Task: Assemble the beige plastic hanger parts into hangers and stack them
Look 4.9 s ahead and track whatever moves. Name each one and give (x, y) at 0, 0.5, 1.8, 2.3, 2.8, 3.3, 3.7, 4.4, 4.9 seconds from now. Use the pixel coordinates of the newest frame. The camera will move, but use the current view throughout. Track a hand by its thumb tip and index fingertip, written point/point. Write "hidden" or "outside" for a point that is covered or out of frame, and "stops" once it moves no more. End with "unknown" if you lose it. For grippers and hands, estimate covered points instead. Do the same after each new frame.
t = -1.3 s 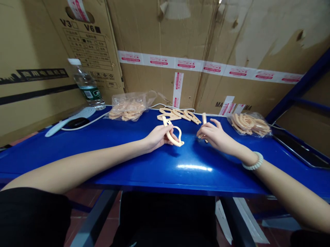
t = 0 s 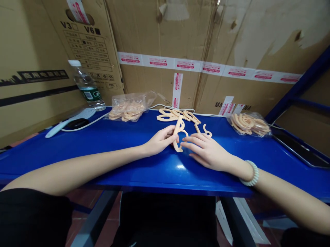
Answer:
beige plastic hanger arm: (176, 134) (178, 134) (174, 149) (168, 142) (166, 140) (172, 140) (173, 141) (170, 138) (172, 138)
small beige hanger clip: (182, 126) (188, 128) (193, 145) (205, 140) (206, 130) (205, 129) stops
beige plastic hanger hook: (185, 136) (187, 150) (170, 158) (169, 151) (178, 141) (184, 139) (194, 137) (196, 143) (193, 150)
left hand: (181, 136)/(180, 133) (179, 135)/(183, 134) (183, 145)/(175, 146) (179, 133)/(177, 141) (171, 126)/(171, 129) (173, 128)/(171, 129) (173, 128)/(170, 120) (183, 150)/(182, 149) (175, 149)/(180, 153)
right hand: (190, 153)/(181, 146) (194, 145)/(184, 132) (189, 146)/(197, 155) (203, 127)/(199, 134) (209, 129)/(201, 130) (197, 142)/(189, 134) (189, 155)/(185, 152) (187, 155)/(185, 150) (184, 160)/(183, 156)

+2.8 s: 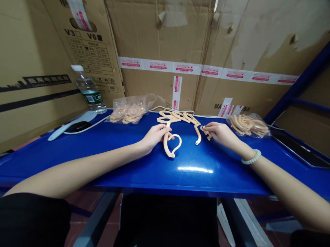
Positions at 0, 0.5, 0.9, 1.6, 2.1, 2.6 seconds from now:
beige plastic hanger arm: (166, 142) (172, 142) (173, 143) (170, 140) (172, 140) (167, 132)
beige plastic hanger hook: (178, 142) (184, 140) (194, 138) (195, 145) (192, 151) (195, 142)
left hand: (171, 128)/(171, 130) (173, 129)/(171, 130) (173, 129)/(170, 122) (183, 151)/(182, 150) (175, 150)/(180, 154) (178, 146)/(180, 150)
right hand: (208, 130)/(201, 131) (197, 143)/(188, 136) (189, 156)/(184, 153) (187, 156)/(185, 151) (184, 161)/(183, 157) (188, 148)/(186, 146)

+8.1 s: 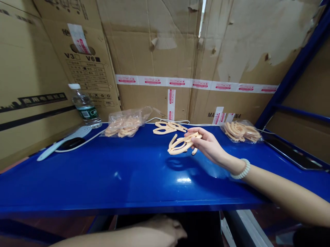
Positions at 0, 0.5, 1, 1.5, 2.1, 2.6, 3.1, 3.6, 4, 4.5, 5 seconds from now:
beige plastic hanger arm: (181, 145) (180, 149) (168, 140) (160, 139) (167, 172) (166, 175) (166, 172) (159, 161) (161, 162) (164, 156) (163, 155)
beige plastic hanger arm: (180, 151) (181, 158) (184, 155) (180, 154) (180, 158) (173, 166) (173, 165) (168, 169) (176, 162) (177, 150) (177, 144)
small beige hanger clip: hidden hidden (194, 141) (201, 125) (197, 142) (196, 147) (201, 159) (206, 133) (205, 139) (204, 140) (202, 142)
small beige hanger clip: hidden hidden hidden hidden hidden hidden hidden (173, 160) (173, 165) (168, 147) (167, 144)
beige plastic hanger hook: hidden hidden hidden hidden hidden hidden hidden (165, 165) (169, 166) (172, 156) (172, 151)
left hand: outside (180, 151)/(180, 139) (174, 142)/(171, 143) (168, 135)/(165, 143) (184, 160)/(180, 160) (180, 160)/(177, 169) (182, 159)/(176, 169) (176, 150)/(178, 153) (175, 149)/(178, 148) (171, 142)/(173, 140) (173, 140)/(174, 137)
right hand: (190, 139)/(188, 132) (187, 146)/(185, 135) (189, 146)/(191, 147) (194, 139)/(198, 139) (184, 155)/(186, 154) (184, 157)/(184, 161) (189, 156)/(185, 162) (205, 138)/(203, 136) (208, 139)/(202, 137) (191, 152)/(180, 147) (182, 166)/(176, 166)

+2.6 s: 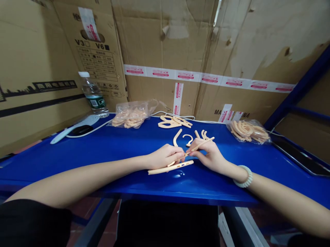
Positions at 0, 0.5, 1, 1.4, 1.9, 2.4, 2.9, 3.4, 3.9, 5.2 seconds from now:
beige plastic hanger arm: (171, 167) (170, 165) (164, 154) (166, 155) (169, 149) (168, 148) (172, 145) (171, 143) (168, 141) (169, 145)
beige plastic hanger arm: (178, 159) (178, 159) (173, 162) (181, 156) (182, 145) (182, 138) (193, 137) (206, 138) (215, 133) (201, 138)
small beige hanger clip: (204, 143) (208, 154) (212, 130) (210, 136) stops
small beige hanger clip: hidden hidden (178, 154) (177, 159) (174, 141) (173, 138) (172, 135) (171, 132) (164, 130) (170, 133)
beige plastic hanger hook: hidden hidden (170, 158) (173, 159) (177, 150) (177, 145) (182, 143) (184, 140) (177, 136) (181, 142)
left hand: (185, 154)/(181, 163) (187, 153)/(180, 162) (182, 145)/(183, 147) (181, 143)/(183, 143) (177, 136)/(179, 135) (179, 134)/(180, 132) (183, 142)/(181, 142) (180, 136)/(178, 146) (170, 135)/(172, 141) (175, 137)/(175, 145)
right hand: (189, 151)/(189, 155) (195, 151)/(190, 156) (211, 135)/(209, 133) (213, 137)/(207, 134) (197, 148)/(186, 142) (186, 160)/(180, 160) (187, 156)/(184, 156) (194, 149)/(191, 155) (201, 139)/(197, 142) (206, 144)/(201, 138)

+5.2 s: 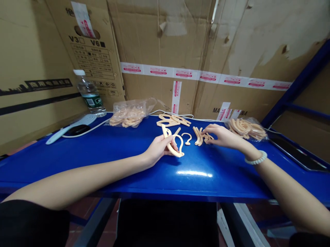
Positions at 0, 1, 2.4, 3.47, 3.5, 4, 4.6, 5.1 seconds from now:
beige plastic hanger arm: (168, 143) (174, 143) (173, 150) (171, 150) (172, 150) (162, 149) (170, 146) (173, 146)
small beige hanger clip: (169, 132) (178, 133) (202, 164) (193, 151) (190, 152) (210, 127) (206, 132) (206, 133)
beige plastic hanger hook: (180, 141) (184, 143) (170, 165) (172, 166) (172, 166) (173, 154) (183, 143) (185, 140)
left hand: (173, 135)/(174, 144) (181, 143)/(181, 139) (181, 149)/(181, 145) (183, 149)/(176, 149) (182, 147)/(176, 149) (176, 134)/(176, 141) (172, 133)/(173, 136) (175, 133)/(174, 134)
right hand: (204, 142)/(200, 137) (189, 154)/(181, 147) (186, 148)/(185, 155) (188, 152)/(194, 161) (187, 154)/(193, 162) (210, 122)/(208, 126) (210, 134)/(201, 133) (184, 161)/(181, 155)

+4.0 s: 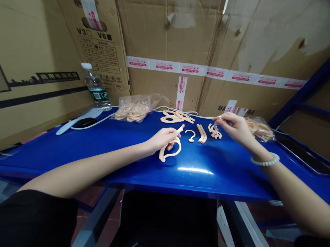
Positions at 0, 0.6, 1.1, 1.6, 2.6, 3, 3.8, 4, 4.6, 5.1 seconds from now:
beige plastic hanger arm: (166, 145) (174, 142) (177, 142) (176, 139) (165, 128) (177, 130) (176, 125) stops
small beige hanger clip: (216, 124) (211, 130) stops
beige plastic hanger hook: (176, 150) (187, 140) (190, 137) (198, 139) (199, 127) (194, 134) stops
left hand: (180, 131)/(180, 138) (177, 129)/(177, 132) (180, 129)/(178, 130) (186, 153)/(187, 150) (180, 137)/(179, 135) (174, 139)/(177, 141) (177, 141)/(182, 140) stops
right hand: (216, 120)/(213, 123) (215, 132)/(205, 131) (188, 157)/(185, 152) (187, 156)/(191, 154) (195, 138)/(192, 137) (190, 141)/(188, 139) (207, 132)/(205, 134) (212, 129)/(210, 130) (220, 126)/(218, 125) (223, 121)/(222, 122)

